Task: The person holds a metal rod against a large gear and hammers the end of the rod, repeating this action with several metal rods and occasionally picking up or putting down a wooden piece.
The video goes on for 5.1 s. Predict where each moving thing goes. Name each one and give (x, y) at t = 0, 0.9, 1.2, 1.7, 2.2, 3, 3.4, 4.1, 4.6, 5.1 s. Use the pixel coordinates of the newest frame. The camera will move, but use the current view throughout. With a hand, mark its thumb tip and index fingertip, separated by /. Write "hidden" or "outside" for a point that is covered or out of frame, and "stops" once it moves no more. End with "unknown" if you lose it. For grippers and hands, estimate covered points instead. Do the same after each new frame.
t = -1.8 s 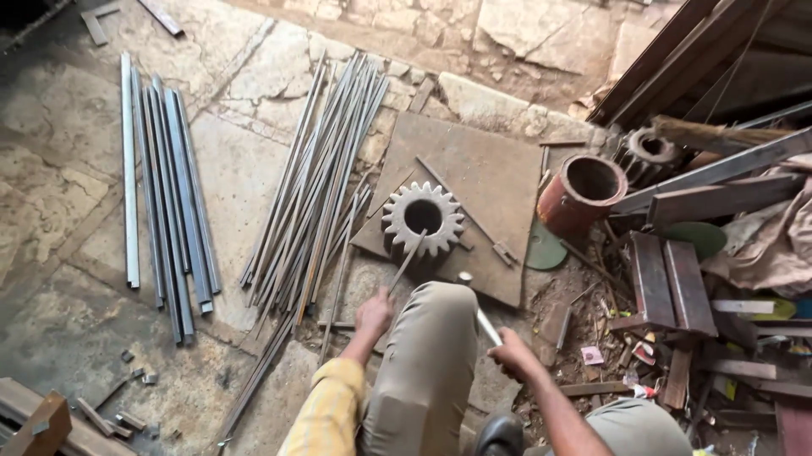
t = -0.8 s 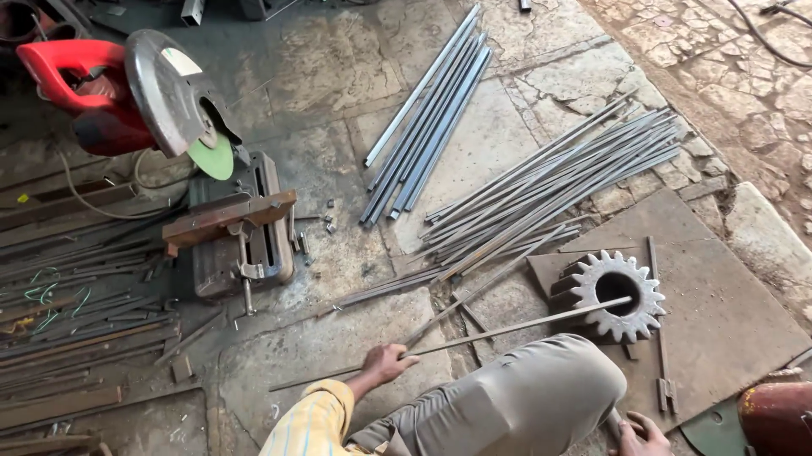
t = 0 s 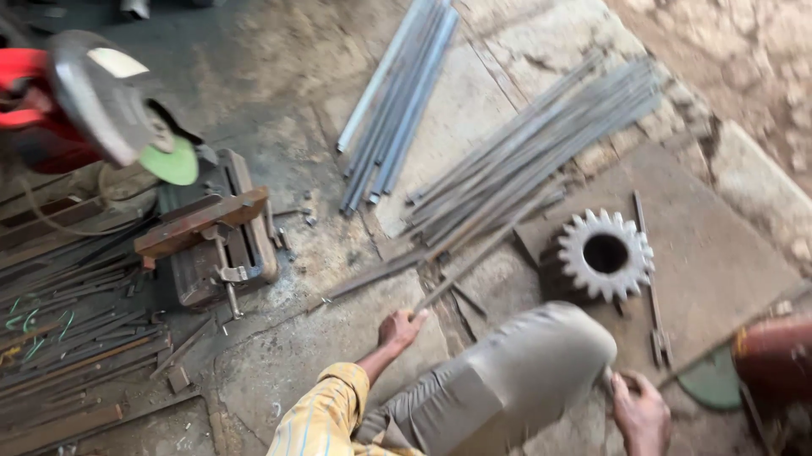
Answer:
metal hammer: (606, 383) (604, 398) (606, 397) (609, 397) (607, 397) (608, 392) (574, 417) outside (597, 452) (593, 444)
thin metal rod: (463, 269) (487, 247) (487, 247) (487, 247) (487, 247) (487, 247) (487, 247) (487, 247) hidden hidden
small bunch of metal rods: (374, 275) (374, 275) (374, 275) (374, 275) (411, 266) (415, 298) (513, 301) (671, 296) stops
left hand: (427, 312)/(415, 320) (463, 244)/(457, 238) (414, 318)/(402, 295) (379, 292)/(372, 276) (370, 290)/(368, 277) (275, 389)/(274, 368) (352, 384)/(353, 363) (506, 330)/(499, 314) (473, 279)/(493, 246) (401, 291)/(391, 274)
right hand: (615, 377)/(623, 374) (612, 389)/(617, 386) (614, 387)/(618, 384) (617, 389)/(621, 385) (614, 395)/(619, 391) (605, 399)/(617, 392) (547, 453)/(537, 440) outside outside outside

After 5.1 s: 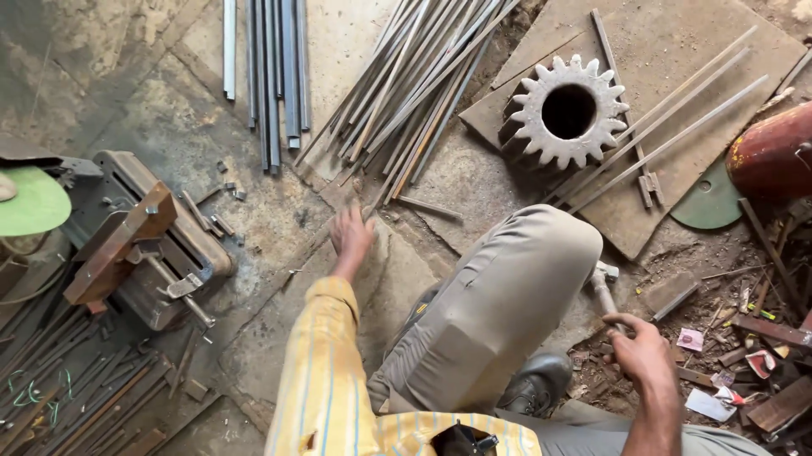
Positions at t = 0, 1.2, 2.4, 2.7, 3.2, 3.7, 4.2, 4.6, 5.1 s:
metal hammer: (605, 298) (595, 308) (620, 261) (627, 248) (645, 155) (610, 195) (619, 168) (626, 198) (678, 159)
thin metal rod: hidden (563, 114) (634, 104) (569, 135) (589, 133) (593, 140) (755, 94) (614, 142) (593, 135)
left hand: (372, 216)/(355, 203) (519, 182)/(526, 188) (614, 142)/(635, 168) (513, 212)/(516, 226) (529, 190)/(526, 200) (554, 191)/(554, 207) (747, 124)/(794, 145) (625, 132)/(629, 150) (488, 219)/(481, 231)
right hand: (614, 335)/(608, 321) (594, 339)/(592, 325) (590, 316)/(578, 313) (610, 295)/(605, 292) (626, 204)/(627, 197) (606, 233)/(600, 237) (602, 259)/(596, 251) (618, 251)/(600, 268) (651, 227)/(630, 236)

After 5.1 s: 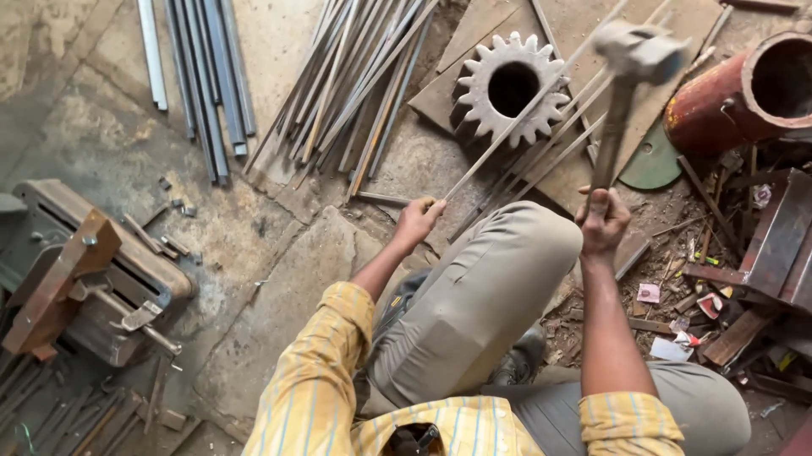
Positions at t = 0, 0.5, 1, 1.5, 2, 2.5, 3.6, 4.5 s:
metal hammer: (615, 120) (617, 132) (576, 206) (578, 229) (637, 234) (621, 161) (604, 168) (629, 132)
thin metal rod: (533, 104) (467, 170) (471, 148) (508, 51) (571, 45) (656, 89) (511, 112) (460, 166)
left hand: (444, 203)/(439, 216) (384, 265)/(381, 274) (381, 256)/(379, 257) outside (582, 60)/(582, 50) (667, 153)/(705, 160) (439, 195)/(433, 205) (374, 258)/(365, 281)
right hand: (598, 191)/(580, 201) (599, 182)/(586, 193) (566, 204)/(566, 221) (571, 208)/(565, 224) (566, 210)/(563, 227) (558, 214)/(562, 220) (581, 205)/(564, 232) (591, 173)/(580, 194)

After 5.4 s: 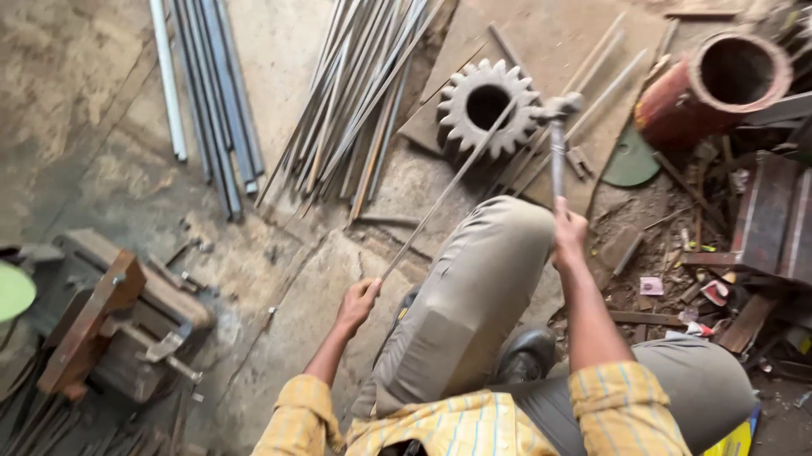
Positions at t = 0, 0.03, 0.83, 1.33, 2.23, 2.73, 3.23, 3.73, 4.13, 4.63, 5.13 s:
metal hammer: (558, 158) (562, 166) (650, 225) (648, 191) (648, 191) (588, 230) (585, 217) (580, 221) (582, 196) (655, 106) (567, 132)
small bunch of metal rods: (577, 108) (577, 108) (577, 108) (585, 135) (625, 75) (569, 98) stops
thin metal rod: (444, 194) (441, 191) (417, 159) stops
thin metal rod: hidden hidden hidden hidden (586, 96) (619, 38) (645, 5) (613, 3) (509, 92) (550, 76) (549, 77)
left hand: (378, 282)/(377, 297) (378, 280)/(377, 294) (431, 114)/(426, 108) (600, 154)/(608, 123) (589, 137)/(577, 142) (613, 68)/(644, 66) (643, 42)/(664, 65) (614, 28)/(651, 53) (496, 142)/(499, 154) (493, 158)/(489, 181) (495, 155)/(491, 170)
right hand: (562, 198)/(551, 220) (564, 205)/(551, 226) (556, 253)/(568, 261) (489, 235)/(505, 225) (577, 157)/(554, 159) (583, 228)/(575, 234) (554, 245)/(573, 244) (591, 229)/(552, 228) (574, 243)/(549, 254) (639, 178)/(612, 184) (583, 164)/(574, 173)

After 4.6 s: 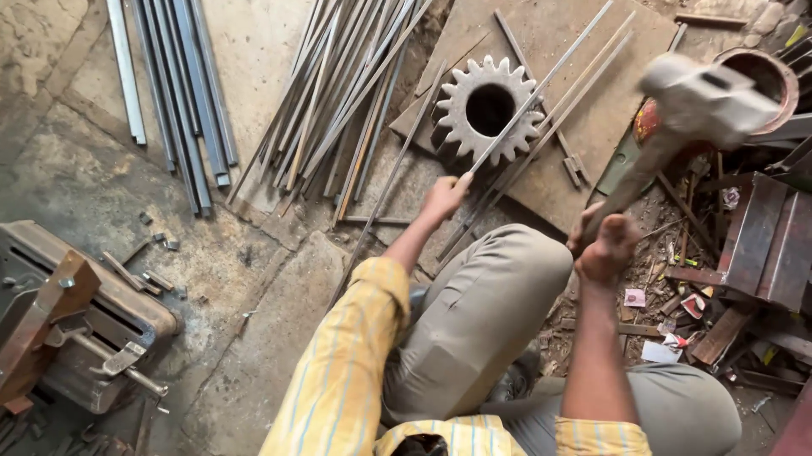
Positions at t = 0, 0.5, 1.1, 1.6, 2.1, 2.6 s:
metal hammer: (647, 165) (549, 166) (643, 91) (658, 171) (748, 335) hidden
thin metal rod: (533, 99) (532, 99) (454, 179) (459, 119) (467, 156) (688, 16)
left hand: (469, 177)/(463, 199) (472, 174)/(467, 188) (389, 257)/(385, 273) (400, 221)/(399, 238) (466, 20)/(491, 58) (651, 81)/(667, 92)
right hand: (617, 223)/(588, 222) (559, 192)/(549, 200) (604, 144)/(588, 152) (615, 202)/(597, 214) outside/(738, 273) unknown

